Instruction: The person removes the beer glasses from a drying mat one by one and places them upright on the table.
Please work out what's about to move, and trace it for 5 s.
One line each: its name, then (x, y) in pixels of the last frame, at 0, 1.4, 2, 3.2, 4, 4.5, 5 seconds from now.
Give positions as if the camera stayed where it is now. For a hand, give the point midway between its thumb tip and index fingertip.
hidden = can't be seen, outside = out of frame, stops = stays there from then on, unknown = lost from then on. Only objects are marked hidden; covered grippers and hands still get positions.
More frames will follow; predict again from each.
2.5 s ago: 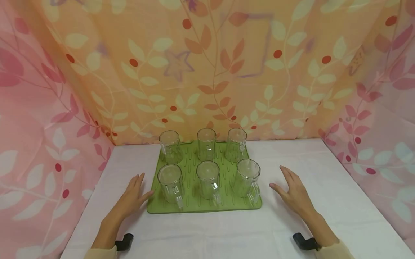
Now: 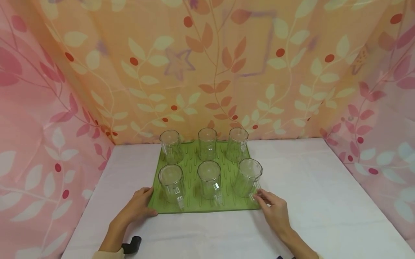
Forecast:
clear glass beer mug: (248, 178) (250, 167) (250, 154) (242, 146) (236, 149) (230, 151) (226, 153)
right hand: (256, 196) (267, 181) (269, 167) (261, 161) (253, 163) (247, 166) (241, 167)

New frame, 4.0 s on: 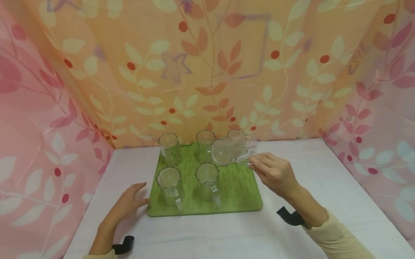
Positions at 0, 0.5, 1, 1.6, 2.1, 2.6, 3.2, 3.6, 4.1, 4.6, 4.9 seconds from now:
clear glass beer mug: (233, 150) (227, 153) (222, 155) (217, 157) (214, 159) (212, 160) (211, 158) (210, 155) (211, 154) (211, 156) (211, 158)
left hand: (147, 193) (153, 154) (185, 139) (214, 141) (211, 151) (213, 154) (215, 151) (211, 147) (208, 145) (206, 149) (207, 153)
right hand: (249, 164) (243, 167) (238, 168) (232, 172) (229, 173) (228, 172) (228, 172) (233, 166) (240, 158) stops

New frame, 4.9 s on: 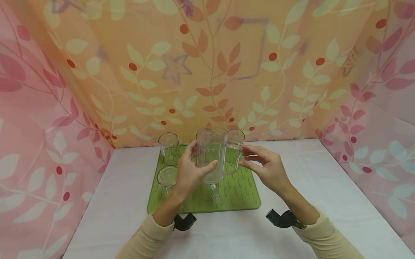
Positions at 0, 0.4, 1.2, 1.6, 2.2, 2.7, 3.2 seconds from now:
clear glass beer mug: (211, 156) (212, 157) (214, 159) (215, 161) (220, 158) (230, 140) (241, 129)
left hand: (207, 151) (208, 155) (210, 161) (213, 161) (213, 159) (201, 161) (174, 165)
right hand: (241, 158) (239, 162) (238, 164) (240, 162) (244, 157) (254, 145) (264, 133)

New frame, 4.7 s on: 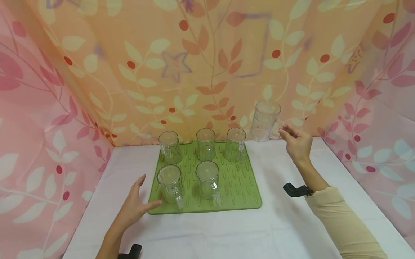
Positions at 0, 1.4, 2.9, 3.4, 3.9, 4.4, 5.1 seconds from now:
clear glass beer mug: (265, 121) (267, 133) (264, 135) stops
left hand: (151, 188) (157, 201) (154, 207) (153, 205) stops
right hand: (281, 127) (278, 141) (273, 143) (273, 144) (275, 148) (266, 162) (245, 173)

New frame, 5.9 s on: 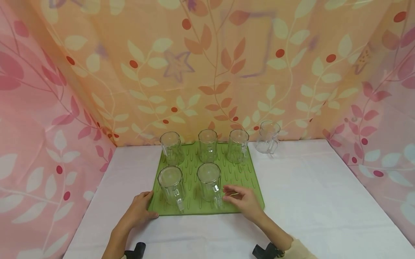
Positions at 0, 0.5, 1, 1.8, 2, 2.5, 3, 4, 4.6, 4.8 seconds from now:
clear glass beer mug: (209, 183) (209, 183) (208, 182) (214, 181) (215, 180) (216, 180) (219, 180) (222, 166) stops
right hand: (222, 194) (214, 200) (216, 200) (226, 194) (229, 191) (232, 187) (236, 184) (241, 172) stops

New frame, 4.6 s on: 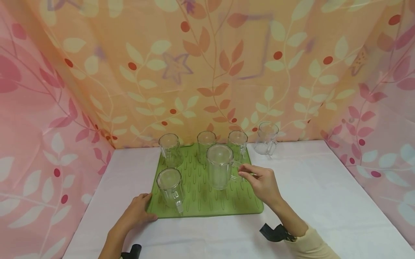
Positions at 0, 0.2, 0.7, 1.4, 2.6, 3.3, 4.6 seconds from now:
clear glass beer mug: (220, 167) (219, 168) (219, 168) (222, 164) (222, 158) (220, 162) (212, 168)
left hand: (152, 208) (153, 208) (153, 207) (152, 206) (138, 169) (168, 157) (205, 157)
right hand: (238, 173) (237, 173) (238, 174) (241, 170) (244, 168) (240, 172) (231, 181)

